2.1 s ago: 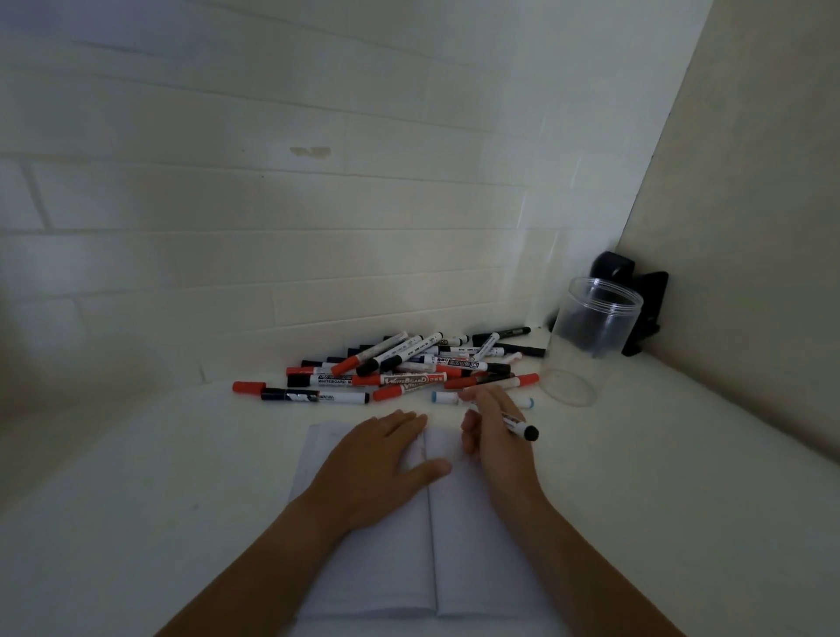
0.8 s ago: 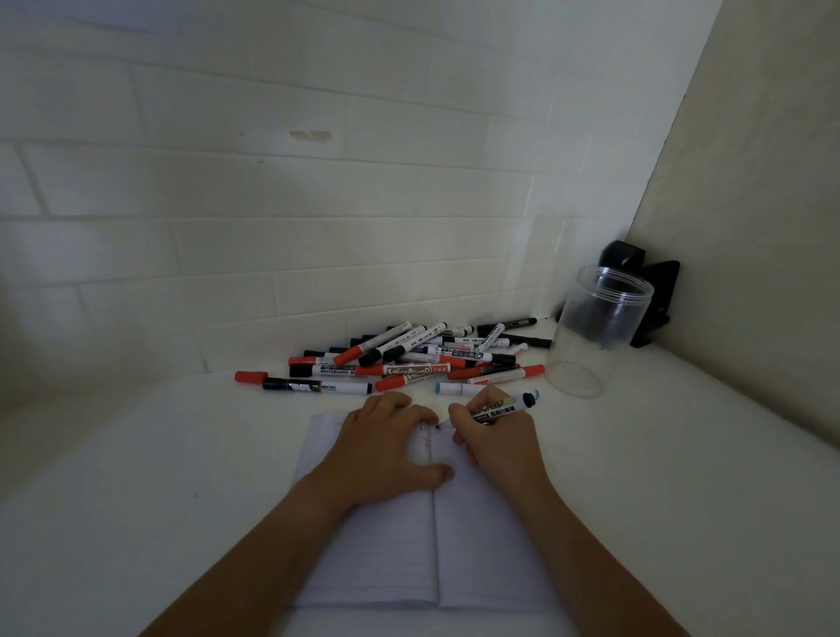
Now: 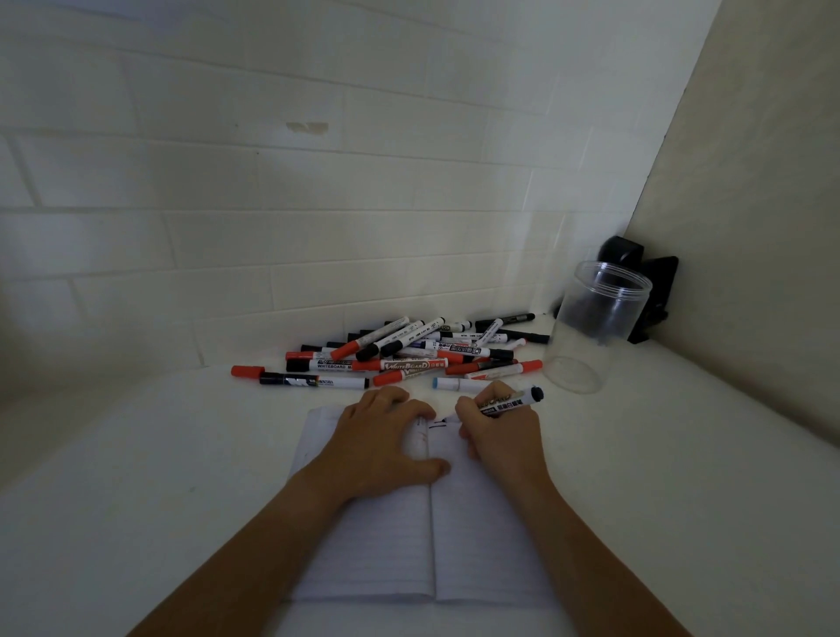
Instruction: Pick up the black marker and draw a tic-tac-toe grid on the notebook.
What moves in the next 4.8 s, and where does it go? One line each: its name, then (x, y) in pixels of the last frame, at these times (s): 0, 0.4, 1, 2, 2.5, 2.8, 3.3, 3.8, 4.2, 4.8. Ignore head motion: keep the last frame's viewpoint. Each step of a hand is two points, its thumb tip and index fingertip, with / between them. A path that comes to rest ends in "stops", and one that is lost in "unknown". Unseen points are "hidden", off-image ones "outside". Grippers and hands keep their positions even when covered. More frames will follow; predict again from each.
black whiteboard marker with bold lettering: (499, 406) (502, 407) (507, 406) (484, 425) (456, 423) (438, 430) (535, 466) (552, 476) (564, 497) (595, 495)
black marker cap: hidden hidden hidden (415, 431) (398, 428) (403, 422) (441, 430) (452, 434) (483, 436) (528, 438)
left hand: (447, 466)/(434, 410) (446, 466)/(434, 411) (406, 443)/(423, 409) (414, 431)/(424, 401) (417, 423)/(421, 410) (414, 421)/(419, 408) (405, 409)/(423, 405) (382, 423)/(414, 420) (378, 424)/(412, 423) (328, 414)/(355, 387)
right hand: (466, 408)/(474, 420) (466, 410)/(474, 421) (473, 401)/(474, 413) (436, 412)/(449, 423) (477, 396)/(475, 405) (444, 414)/(448, 424) (421, 420)/(447, 445) (440, 412)/(468, 447) (481, 394)/(490, 399) (501, 414)/(501, 397)

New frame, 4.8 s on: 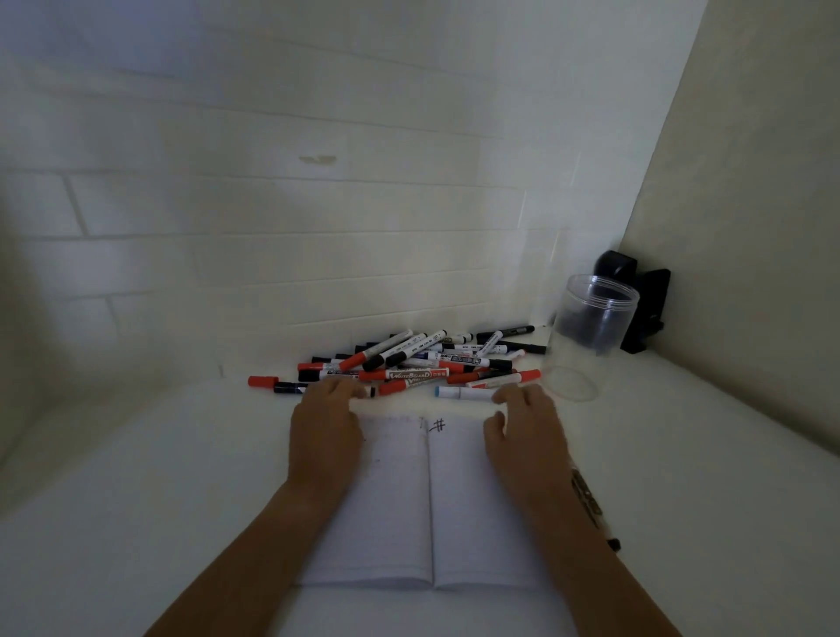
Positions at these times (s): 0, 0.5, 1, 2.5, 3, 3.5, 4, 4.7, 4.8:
black and white marker: (302, 387) (321, 384) (435, 425) (416, 423) (424, 428) hidden hidden (482, 371) (488, 370)
black marker cap: (521, 439) (555, 441) stops
black marker cap: (285, 387) (333, 404) (387, 422) hidden hidden (392, 435) hidden hidden hidden
left hand: (336, 419)/(360, 393) (289, 410)/(303, 386) (412, 427)/(417, 408) (414, 412)/(408, 427) (417, 416)/(416, 431) (406, 440)/(401, 434) (441, 448)/(425, 393) (450, 466)/(425, 403) (450, 465)/(425, 397)
right hand: (497, 418)/(497, 402) (465, 434)/(459, 433) (451, 441)/(441, 404) (420, 427)/(424, 420) (417, 431)/(430, 424) (471, 425)/(452, 396) (488, 407)/(467, 377) (471, 379)/(472, 381) (469, 376)/(458, 393)

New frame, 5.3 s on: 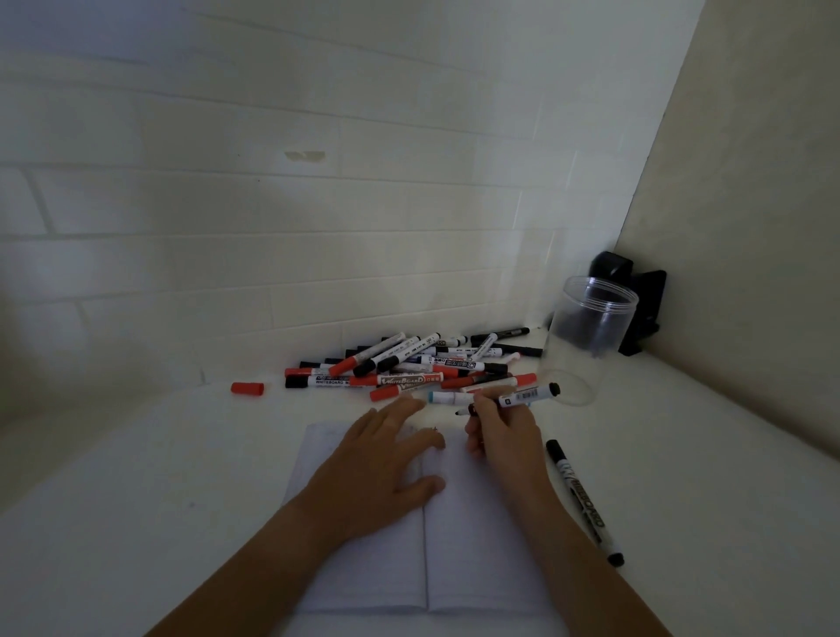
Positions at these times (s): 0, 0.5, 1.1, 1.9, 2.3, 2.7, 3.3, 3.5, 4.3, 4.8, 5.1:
black and white marker: (514, 398) (500, 407) (502, 409) (504, 408) (492, 411) (411, 471) (492, 418) (491, 416) (493, 409) (454, 402) (444, 431)
black marker cap: hidden hidden hidden hidden hidden (374, 477) (413, 418) (395, 407) (410, 414) (392, 416) (392, 430)
left hand: (442, 479)/(444, 438) (438, 480)/(445, 450) (437, 479)/(444, 451) (439, 481)/(445, 449) (384, 401)/(400, 392) (343, 361)/(378, 382) (412, 423)/(406, 417) (394, 410)/(390, 403) (408, 416)/(407, 411) (408, 412)/(415, 413) (436, 443)/(433, 415)
right hand: (480, 400)/(469, 411) (470, 417)/(473, 426) (472, 425)/(478, 436) (474, 420)/(478, 429) (465, 402)/(459, 397) (367, 490)/(383, 457) (466, 389)/(447, 399) (471, 402)/(460, 401) (472, 399)/(463, 410) (470, 387)/(461, 406) (467, 418)/(465, 440)

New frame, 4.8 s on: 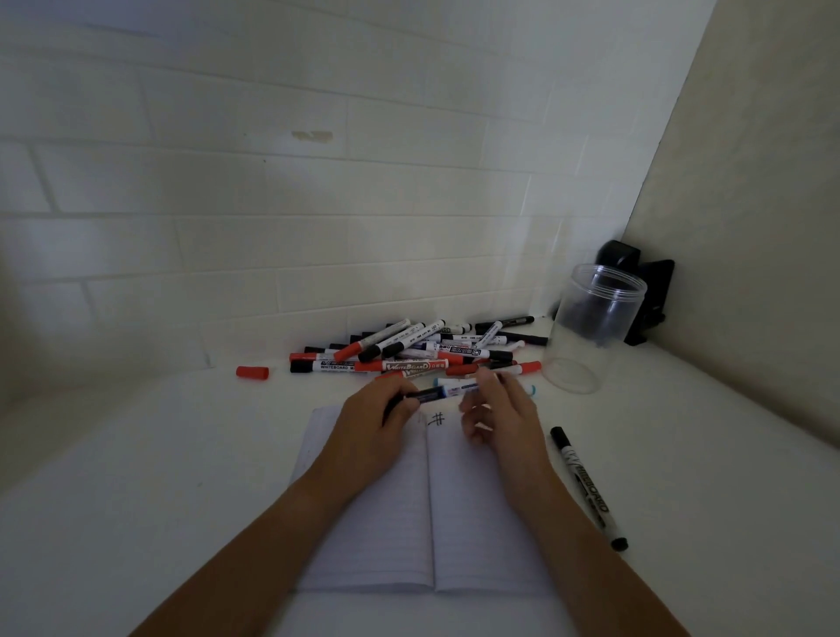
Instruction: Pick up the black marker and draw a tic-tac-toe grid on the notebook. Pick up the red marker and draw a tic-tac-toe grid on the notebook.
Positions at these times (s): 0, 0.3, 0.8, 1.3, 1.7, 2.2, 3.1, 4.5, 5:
black and white marker: (459, 387) (449, 416) (445, 422) (441, 420) (443, 428) (441, 437) outside hidden hidden
black marker cap: (398, 401) (398, 414) (395, 417) (396, 417) (398, 418) (414, 423) outside hidden hidden
left hand: (413, 397)/(420, 398) (441, 428)/(439, 400) (426, 420)/(433, 414) (424, 420)/(430, 413) (409, 426)/(406, 381) (413, 432)/(426, 404) outside (746, 593)/(791, 597) (403, 408)/(423, 396)
right hand: (476, 372)/(467, 392) (472, 404)/(470, 425) (461, 407)/(462, 431) (454, 406)/(454, 429) (438, 429)/(446, 429) (429, 438)/(438, 436) outside outside (479, 418)/(479, 416)

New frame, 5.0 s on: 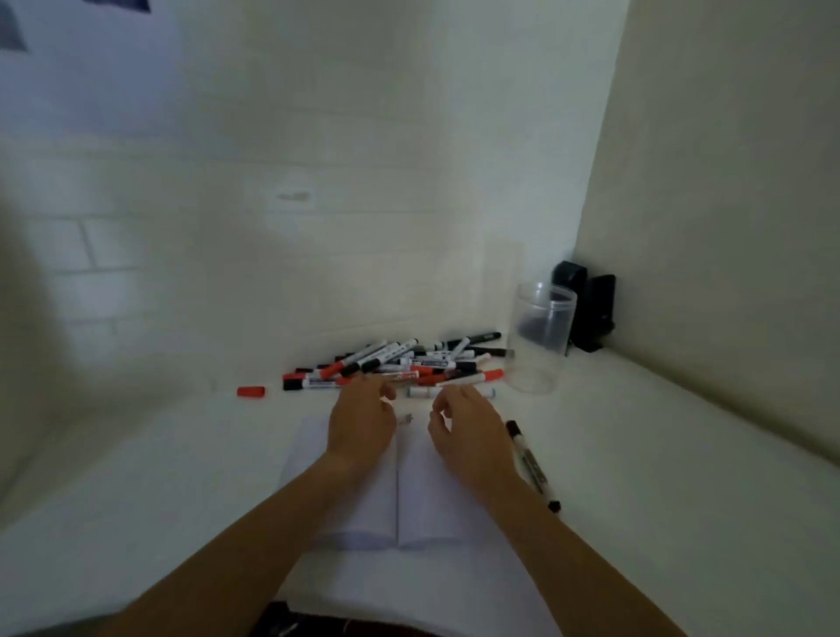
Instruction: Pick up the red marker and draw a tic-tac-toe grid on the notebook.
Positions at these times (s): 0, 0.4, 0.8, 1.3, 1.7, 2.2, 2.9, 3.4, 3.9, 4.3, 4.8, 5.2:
red whiteboard marker: (396, 376) (396, 376) (390, 377) (408, 397) (404, 416) (400, 414) (403, 422) (406, 416) (408, 417) (425, 392) (430, 397) (427, 405)
red marker cap: hidden hidden hidden (397, 393) (396, 415) (394, 413) (397, 422) (401, 414) (399, 413) (383, 414) (380, 424) (370, 435)
left hand: (376, 410)/(393, 399) (355, 389)/(368, 375) (363, 387)/(375, 373) (393, 385)/(399, 389) (395, 410)/(398, 417) (387, 413)/(389, 422) (388, 415)/(391, 422) (387, 408)/(390, 419) (383, 404)/(387, 417) (390, 416)/(388, 414) (389, 438)/(400, 410) (389, 431)/(392, 420)
right hand: (438, 413)/(438, 411) (415, 413)/(413, 413) (422, 413)/(417, 409) (413, 402)/(414, 402) (404, 414)/(408, 414) (396, 418)/(403, 417) (395, 422)/(413, 418) (394, 416)/(415, 413) (394, 407)/(425, 427) (438, 405)/(428, 376) (462, 399)/(437, 367) (461, 407)/(437, 377)

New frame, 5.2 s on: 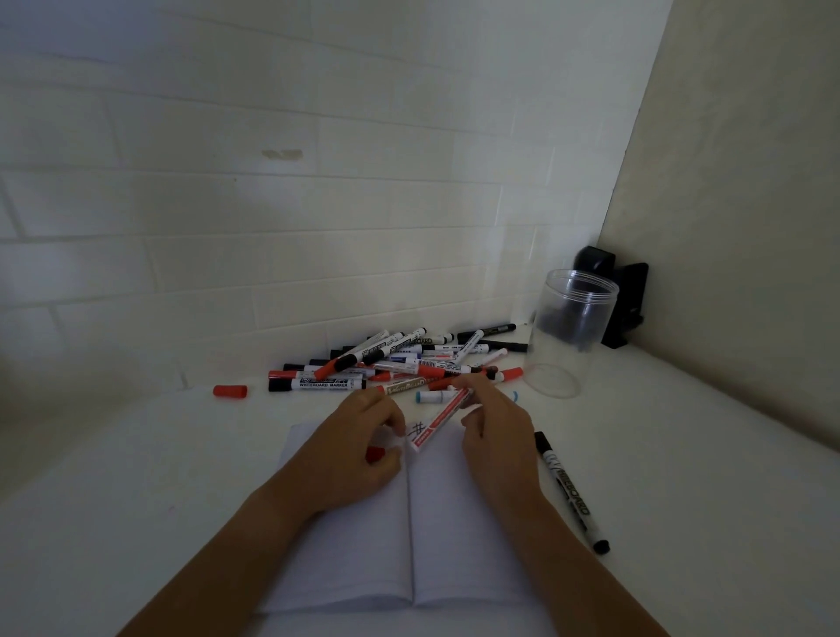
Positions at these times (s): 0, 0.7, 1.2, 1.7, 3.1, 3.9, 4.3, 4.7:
red whiteboard marker: (442, 415) (494, 398) (479, 409) (479, 410) (483, 411) (491, 407) (477, 409) (454, 420)
red marker cap: (375, 454) hidden hidden hidden hidden hidden (382, 431) (388, 433)
left hand: (398, 449)/(401, 434) (416, 470)/(438, 448) (412, 470)/(440, 450) (413, 468)/(440, 448) (413, 468)/(437, 449) (360, 470)/(376, 453) (389, 438)/(389, 399) (398, 437)/(400, 401)
right hand: (482, 416)/(454, 381) (466, 387)/(465, 389) (455, 406)/(460, 425) (455, 415)/(462, 428) (461, 414)/(471, 426) (462, 400)/(466, 410) (445, 400)/(452, 417) (413, 419)/(423, 423)

